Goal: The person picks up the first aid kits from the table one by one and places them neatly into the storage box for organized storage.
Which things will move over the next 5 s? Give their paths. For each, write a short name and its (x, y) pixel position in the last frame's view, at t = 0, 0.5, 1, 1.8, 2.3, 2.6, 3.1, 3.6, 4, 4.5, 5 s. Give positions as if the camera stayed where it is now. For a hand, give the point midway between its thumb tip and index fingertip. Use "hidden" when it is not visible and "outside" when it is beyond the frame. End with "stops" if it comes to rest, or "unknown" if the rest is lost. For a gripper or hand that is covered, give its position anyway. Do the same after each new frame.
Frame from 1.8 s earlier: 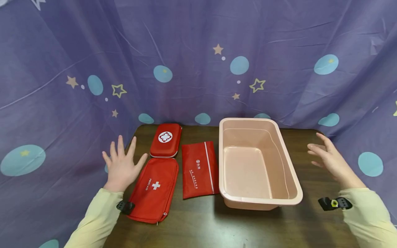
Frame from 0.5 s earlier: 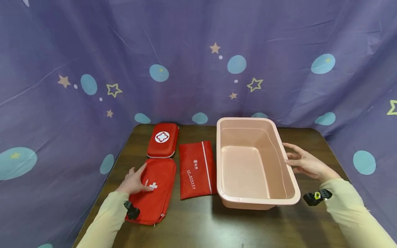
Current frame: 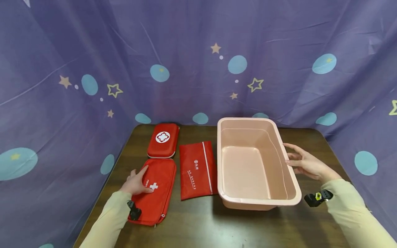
left hand: (145, 179) (148, 179) (148, 180) (149, 180) (148, 180) (147, 180) (141, 180) (139, 180) (137, 181) stops

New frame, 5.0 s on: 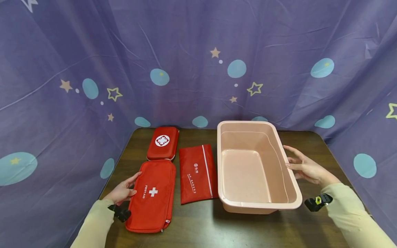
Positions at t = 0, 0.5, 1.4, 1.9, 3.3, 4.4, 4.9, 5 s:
large red first aid pouch with white cross: (152, 194) (152, 193) (150, 190) (152, 183) (161, 169) (170, 166) (172, 164) (173, 164)
left hand: (135, 183) (133, 182) (131, 179) (130, 175) (137, 164) (145, 159) (147, 157) (148, 157)

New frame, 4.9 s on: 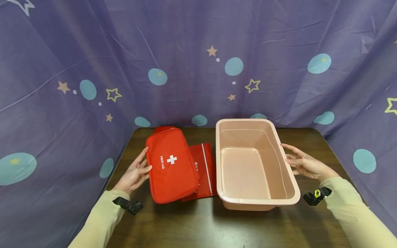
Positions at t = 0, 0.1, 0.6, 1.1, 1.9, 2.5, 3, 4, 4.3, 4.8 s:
large red first aid pouch with white cross: (171, 163) (172, 163) (174, 161) (175, 158) (185, 153) (193, 148) (198, 145) (218, 141) (221, 139) (230, 133)
left hand: (146, 157) (147, 156) (148, 154) (148, 151) (157, 144) (165, 138) (170, 136) (189, 129) (192, 128) (201, 121)

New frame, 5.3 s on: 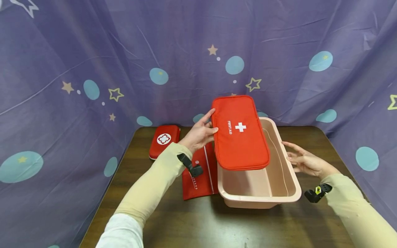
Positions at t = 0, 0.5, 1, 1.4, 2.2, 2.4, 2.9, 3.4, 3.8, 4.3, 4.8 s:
large red first aid pouch with white cross: (240, 131) (248, 136) (253, 140) (258, 145) (260, 153) (258, 153) (257, 161) (257, 163) stops
left hand: (212, 118) (221, 122) (228, 127) (233, 130) (239, 137) (238, 137) (239, 144) (242, 145) (241, 146) (241, 147) (238, 148)

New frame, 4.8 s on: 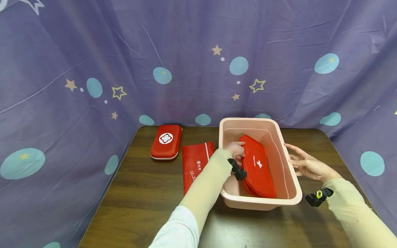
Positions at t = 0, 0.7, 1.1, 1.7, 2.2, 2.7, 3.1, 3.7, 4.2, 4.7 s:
large red first aid pouch with white cross: (258, 166) (256, 167) (254, 168) (250, 170) stops
left hand: (240, 149) (238, 148) (239, 147) (240, 145) (241, 141) (239, 137) (238, 136) (226, 138) (216, 143) (207, 148)

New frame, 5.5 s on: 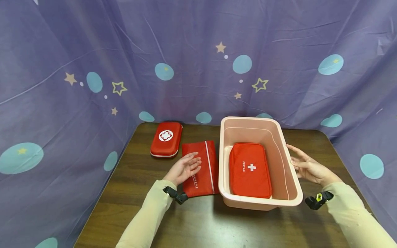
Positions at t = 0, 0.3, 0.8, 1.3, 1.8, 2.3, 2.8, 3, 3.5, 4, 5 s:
left hand: (191, 154) (180, 155) (164, 154) (155, 149) (152, 146) (152, 144) (149, 145) (145, 144) (148, 144) (156, 142) (159, 143)

